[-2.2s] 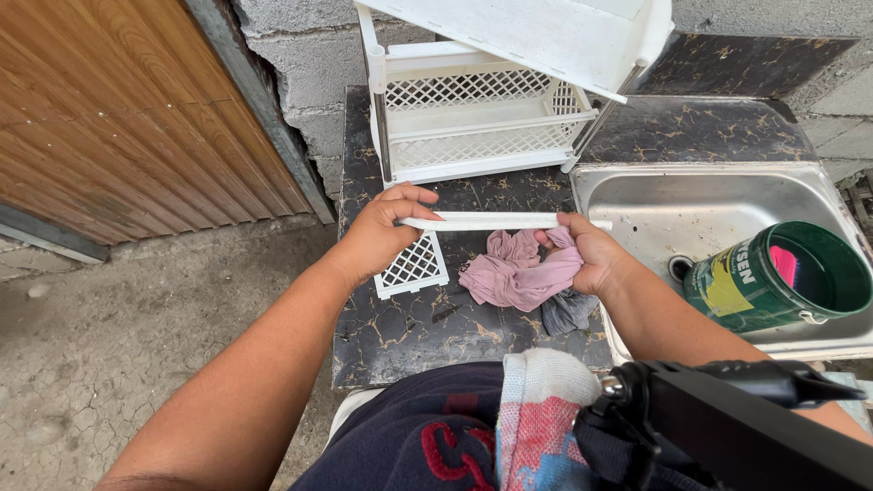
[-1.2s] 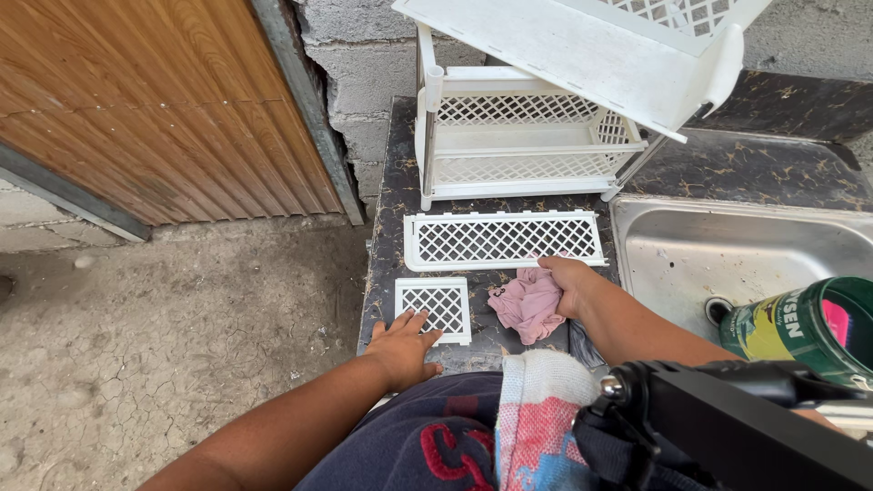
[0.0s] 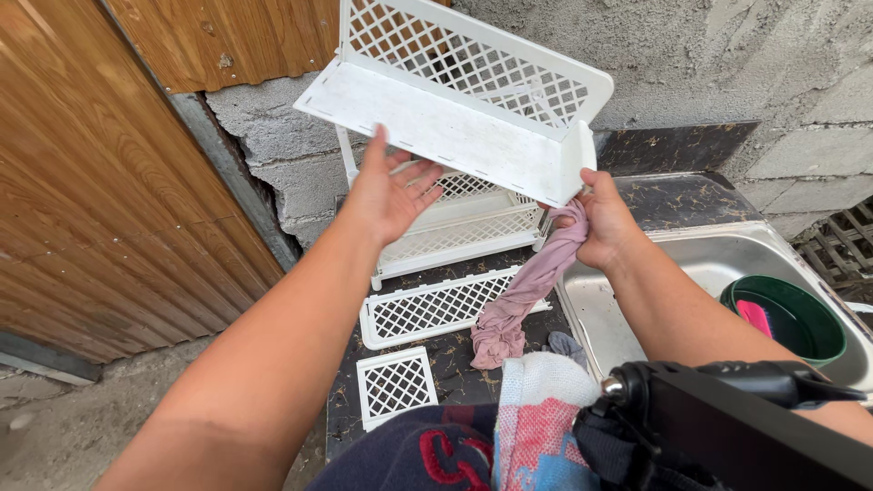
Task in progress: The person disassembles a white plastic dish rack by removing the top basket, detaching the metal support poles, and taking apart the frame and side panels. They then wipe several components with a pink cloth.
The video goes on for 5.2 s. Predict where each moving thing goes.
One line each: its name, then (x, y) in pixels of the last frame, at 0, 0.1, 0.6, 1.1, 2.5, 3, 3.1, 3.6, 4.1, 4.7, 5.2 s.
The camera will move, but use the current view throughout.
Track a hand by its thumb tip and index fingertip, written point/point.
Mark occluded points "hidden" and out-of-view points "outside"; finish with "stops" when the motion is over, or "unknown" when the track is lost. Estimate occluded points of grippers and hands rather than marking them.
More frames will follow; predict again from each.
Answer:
pink cloth: (527, 292) (533, 295) (533, 340) (504, 352) stops
white basket tray with lattice side: (461, 106) (467, 110) (456, 187) (447, 229) (489, 252) stops
left hand: (375, 129)/(408, 148) (280, 136)/(360, 143) (342, 161)/(362, 173) (402, 188)/(406, 191) (508, 186)/(505, 183) (506, 187)/(509, 186) (506, 187)/(509, 186) (520, 155)/(501, 175) (487, 165)/(492, 161) (494, 156)/(493, 152) (501, 148)/(491, 151)
right hand: (583, 169)/(547, 186) (598, 180)/(560, 196) (585, 258)/(549, 270) (579, 293)/(578, 294) (514, 197)/(518, 189) (516, 197)/(514, 184) (515, 197)/(517, 185) (510, 187)/(510, 177) (500, 179)/(505, 177) (503, 181)/(509, 173) (508, 182)/(513, 172)

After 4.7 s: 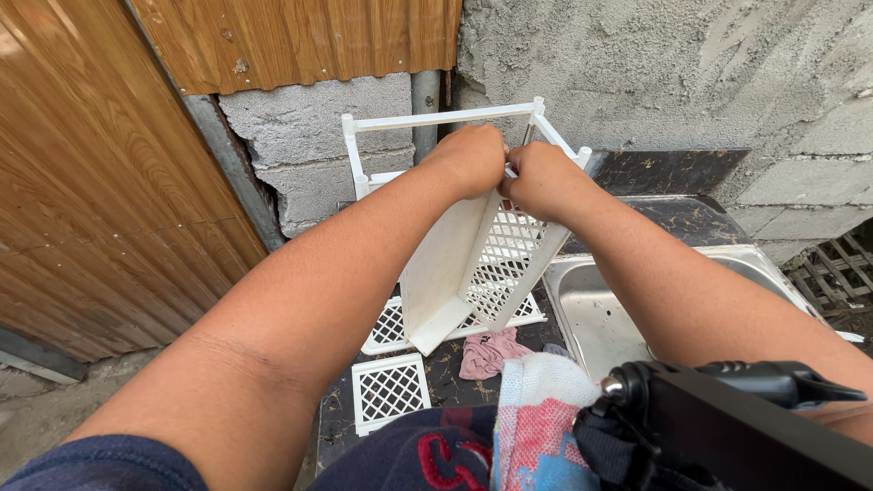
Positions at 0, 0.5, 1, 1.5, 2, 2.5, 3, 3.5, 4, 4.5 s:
left hand: (494, 167)/(493, 162) (502, 159)/(492, 161) (507, 152)/(492, 162) (509, 149)/(496, 160) (511, 156)/(496, 167) (502, 154)/(508, 158) (502, 148)/(508, 150) (495, 148)/(498, 148) (491, 153)/(485, 160) (502, 125)/(494, 113)
right hand: (503, 191)/(509, 183) (508, 192)/(513, 183) (508, 193)/(514, 184) (510, 192)/(514, 185) (494, 185)/(515, 187) (500, 187)/(513, 184) (502, 187)/(510, 178) (496, 184)/(502, 175) (508, 145)/(501, 178) (498, 156)/(488, 144)

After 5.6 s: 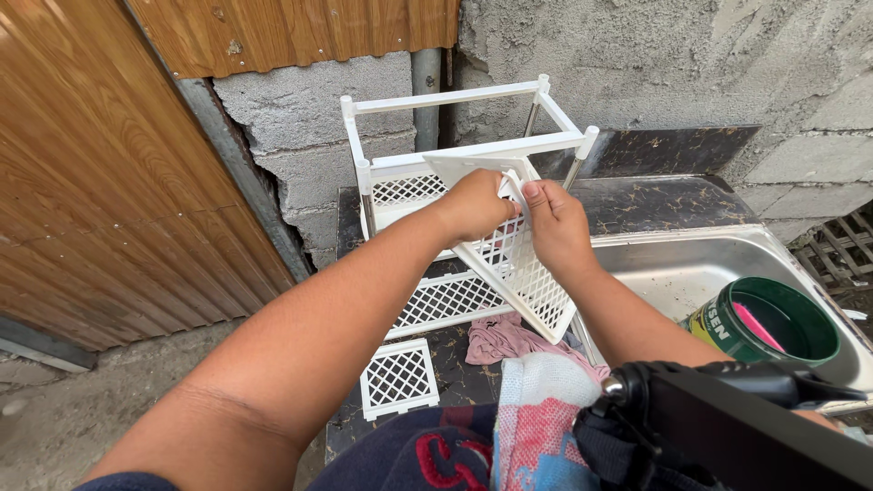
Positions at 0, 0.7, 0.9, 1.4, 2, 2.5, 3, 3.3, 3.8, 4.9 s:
white basket tray with lattice side: (513, 252) (519, 246) (516, 244) (510, 193) (486, 165) (487, 154) (488, 140) (495, 134) (514, 138) (517, 127)
left hand: (518, 208)/(522, 204) (501, 198)/(508, 192) (487, 176)/(499, 177) (521, 234)/(529, 219) (514, 227)/(522, 199) (500, 217)/(507, 193) (514, 238)/(515, 212) (504, 245)/(513, 229) (518, 257)/(523, 236) (516, 224)/(519, 205)
right hand: (529, 186)/(524, 197) (535, 200)/(527, 202) (537, 211)/(532, 211) (556, 160)/(543, 163) (550, 166)/(538, 182) (549, 170)/(524, 181) (547, 185)/(537, 191) (549, 194)/(527, 207) (558, 206)/(535, 220) (558, 217)/(524, 215)

